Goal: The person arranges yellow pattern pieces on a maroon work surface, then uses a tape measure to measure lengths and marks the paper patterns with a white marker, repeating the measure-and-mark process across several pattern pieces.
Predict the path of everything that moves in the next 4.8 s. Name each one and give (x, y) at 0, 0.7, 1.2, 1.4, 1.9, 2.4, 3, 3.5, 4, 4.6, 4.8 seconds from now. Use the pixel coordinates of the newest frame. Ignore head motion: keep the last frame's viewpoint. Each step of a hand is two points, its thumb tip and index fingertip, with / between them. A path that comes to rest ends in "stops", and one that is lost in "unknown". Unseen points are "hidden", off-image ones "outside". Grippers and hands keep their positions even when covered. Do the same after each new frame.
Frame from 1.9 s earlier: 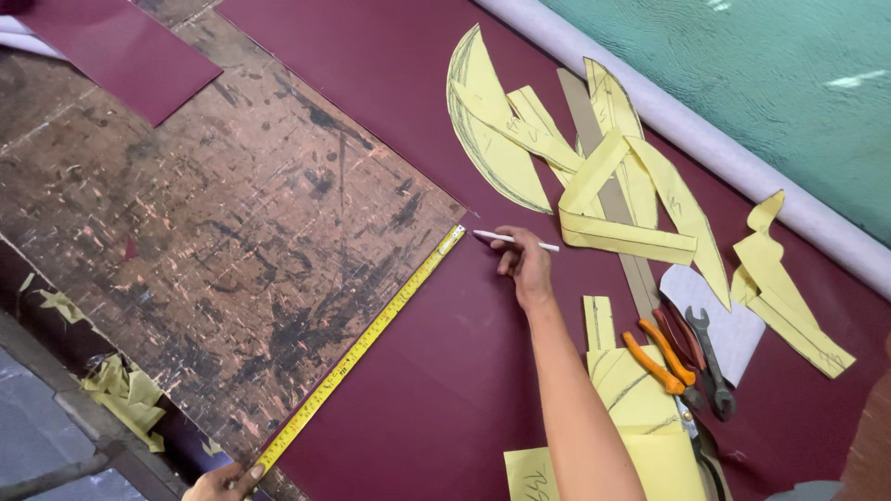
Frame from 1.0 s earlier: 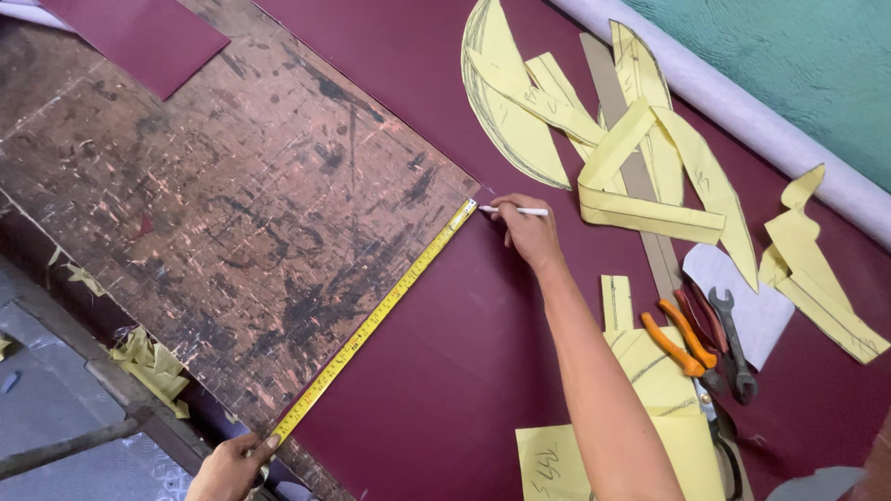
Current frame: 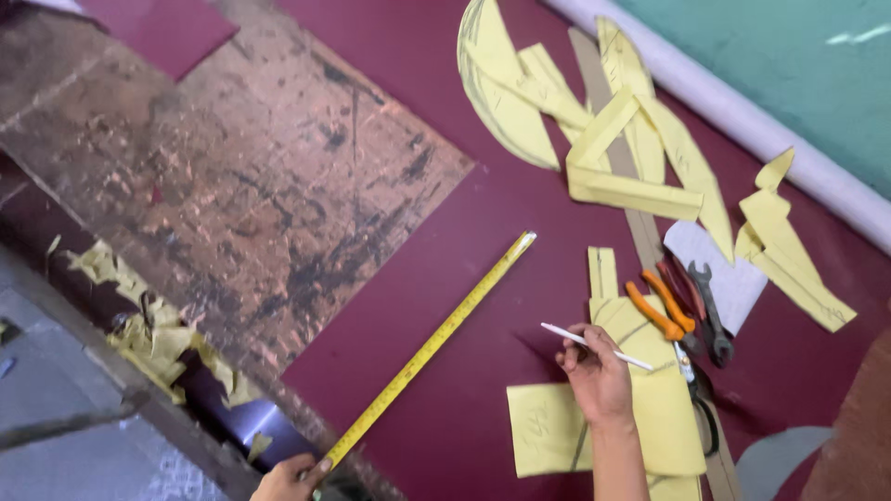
yellow tape measure: (425, 354) (434, 339) (452, 330) (452, 330) (439, 341) (421, 346) (417, 346) (421, 343) (424, 342) (338, 406) (264, 394)
white marking pen: (596, 347) (559, 400) (541, 420) (536, 415) (578, 354) (587, 310) (572, 240) (568, 235) (571, 231) (597, 469) (524, 484)
left hand: (333, 456)/(319, 471) (351, 459)/(341, 473) (355, 456)/(342, 457) (354, 455)/(342, 457) (348, 460)/(335, 475) (342, 459)/(326, 481) (338, 460)/(323, 480) (342, 460)/(329, 467) (343, 458)/(327, 481) (338, 437)/(317, 414) (315, 391)/(269, 375)
right hand: (594, 328)/(575, 326) (544, 385)/(527, 368) (524, 406)/(504, 389) (519, 403)/(500, 386) (595, 323)/(557, 322) (603, 291)/(563, 295) (554, 234)/(544, 231) (551, 229)/(540, 229) (556, 222)/(548, 225) (577, 450)/(564, 430) (509, 477)/(503, 462)

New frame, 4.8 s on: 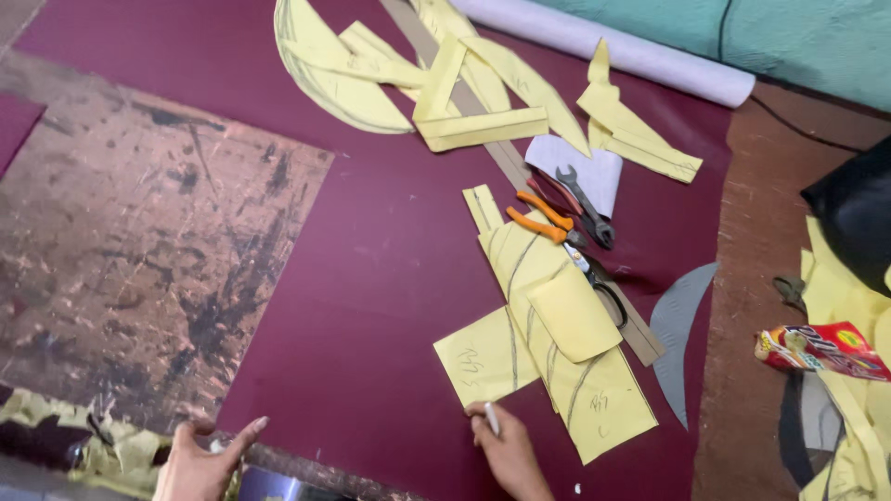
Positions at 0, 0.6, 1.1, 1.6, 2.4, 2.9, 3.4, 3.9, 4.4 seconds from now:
yellow tape measure: (216, 447) (328, 458) (267, 364) (328, 359) hidden hidden hidden (366, 278) (421, 199)
white marking pen: (493, 422) (487, 425) (506, 347) (537, 333) (549, 288) (690, 202) (476, 311) (431, 309) (518, 238)
wide striped yellow paper pattern: (494, 355) (502, 349) (507, 367) (507, 367) (543, 340) (646, 215) (682, 221) stops
wide striped yellow paper pattern: (564, 334) (564, 334) (573, 330) (575, 385) (697, 336) stops
narrow yellow paper strip: (483, 210) (483, 210) (483, 210) (484, 246) (705, 264) stops
left hand: (266, 423)/(218, 428) (350, 421)/(353, 428) (291, 346)/(303, 331) (357, 352)/(355, 329) (398, 430)/(380, 405) (397, 421)/(374, 396) (390, 399)/(378, 364) (354, 290)/(353, 261) (351, 174)/(352, 172)
right hand: (477, 421)/(469, 411) (433, 364)/(461, 333) (501, 331)/(537, 305) (542, 338)/(546, 326) (559, 320)/(551, 285) (661, 199)/(671, 199) (455, 320)/(458, 312) (407, 292)/(414, 294) (503, 218)/(506, 216)

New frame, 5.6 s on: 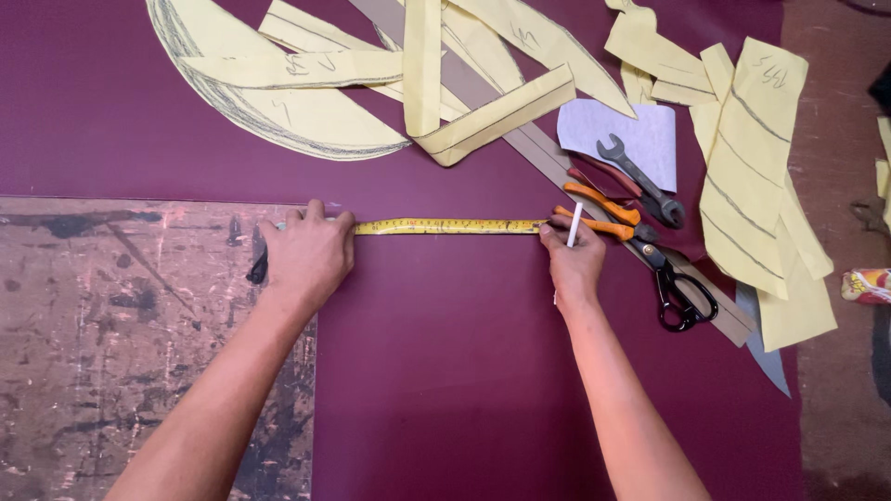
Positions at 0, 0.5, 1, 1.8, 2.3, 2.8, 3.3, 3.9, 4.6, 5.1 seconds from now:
yellow tape measure: (439, 227) (444, 223) (442, 224) (442, 226) (442, 224) (474, 376) (522, 436) (512, 463) (449, 282) (453, 222)
white marking pen: (569, 246) (591, 259) (602, 255) (597, 252) (606, 257) (567, 409) (574, 428) (615, 380) (569, 249) (575, 227)
left hand: (348, 230)/(344, 226) (348, 230)/(343, 226) (346, 231)/(343, 225) (345, 231)/(339, 228) (346, 232)/(340, 225) (390, 443)/(376, 430) outside outside (361, 320)/(353, 316) (363, 230)/(363, 224)
right hand: (544, 230)/(551, 218) (578, 232)/(567, 232) (624, 233)/(576, 236) (575, 240)/(562, 236) (589, 245)/(572, 241) (538, 395)/(525, 374) (545, 440)/(527, 431) (589, 375)/(574, 357) (543, 240)/(542, 227) (555, 227)/(563, 208)

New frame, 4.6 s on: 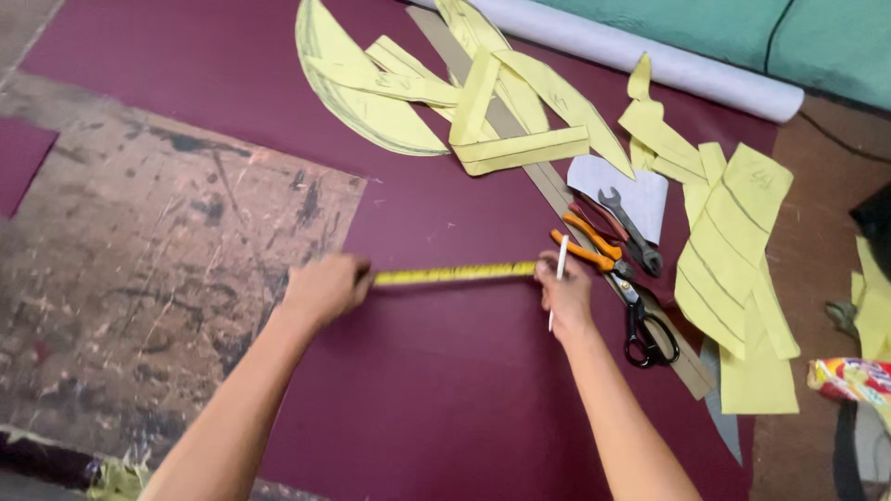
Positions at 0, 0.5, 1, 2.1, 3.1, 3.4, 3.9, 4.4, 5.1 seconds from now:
yellow tape measure: (450, 274) (467, 231) (452, 329) (397, 497) (392, 490) stops
white marking pen: (558, 278) (569, 263) (565, 318) outside outside outside outside outside outside
left hand: (369, 279)/(363, 278) (393, 214)/(394, 212) (370, 349)/(365, 347) (320, 485)/(315, 479) (312, 477)/(308, 470) stops
right hand: (538, 264)/(540, 255) (551, 259)/(563, 246) (543, 304)/(546, 287) outside outside/(484, 498) outside/(485, 496) outside/(498, 493) outside outside

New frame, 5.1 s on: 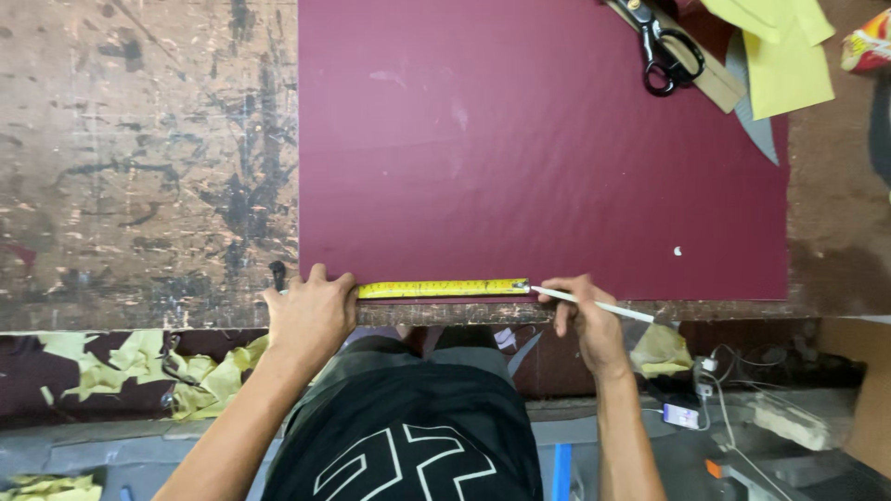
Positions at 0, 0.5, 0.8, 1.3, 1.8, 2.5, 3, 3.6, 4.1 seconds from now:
white marking pen: (592, 303) (581, 318) (580, 317) (576, 315) (576, 317) (583, 316) (576, 314) (602, 312) (605, 311)
right hand: (589, 282)/(549, 287) (547, 306)/(540, 301) (549, 306)/(540, 301) (545, 301)/(539, 297) (545, 300)/(537, 299) (555, 301)/(545, 296) (545, 300)/(538, 296) (577, 292)/(570, 285) (582, 290)/(575, 282)

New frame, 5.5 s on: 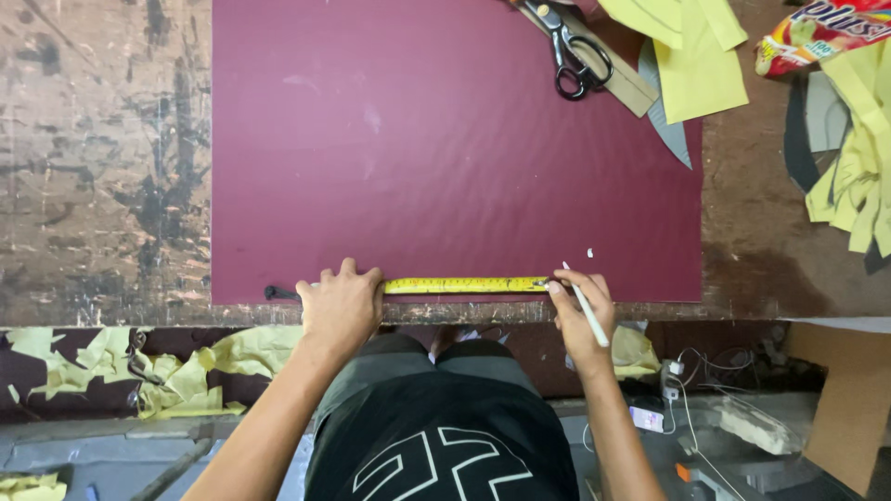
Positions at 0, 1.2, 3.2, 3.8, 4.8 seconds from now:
yellow tape measure: (459, 285) (452, 287) (391, 216) (276, 180) (432, 219)
white marking pen: (586, 306) (633, 318) (629, 173) (626, 252) (589, 231)
wide striped yellow paper pattern: (700, 77) (700, 77) (650, 114) (516, 209) (478, 178)
left hand: (379, 286)/(373, 285) (376, 296)/(368, 289) (335, 235)/(326, 241) (245, 233)/(242, 245) (354, 215)/(351, 206)
right hand: (552, 287)/(556, 274) (637, 287)/(603, 272) (627, 178)/(623, 177) (592, 260)/(588, 269) (573, 237)/(571, 236)

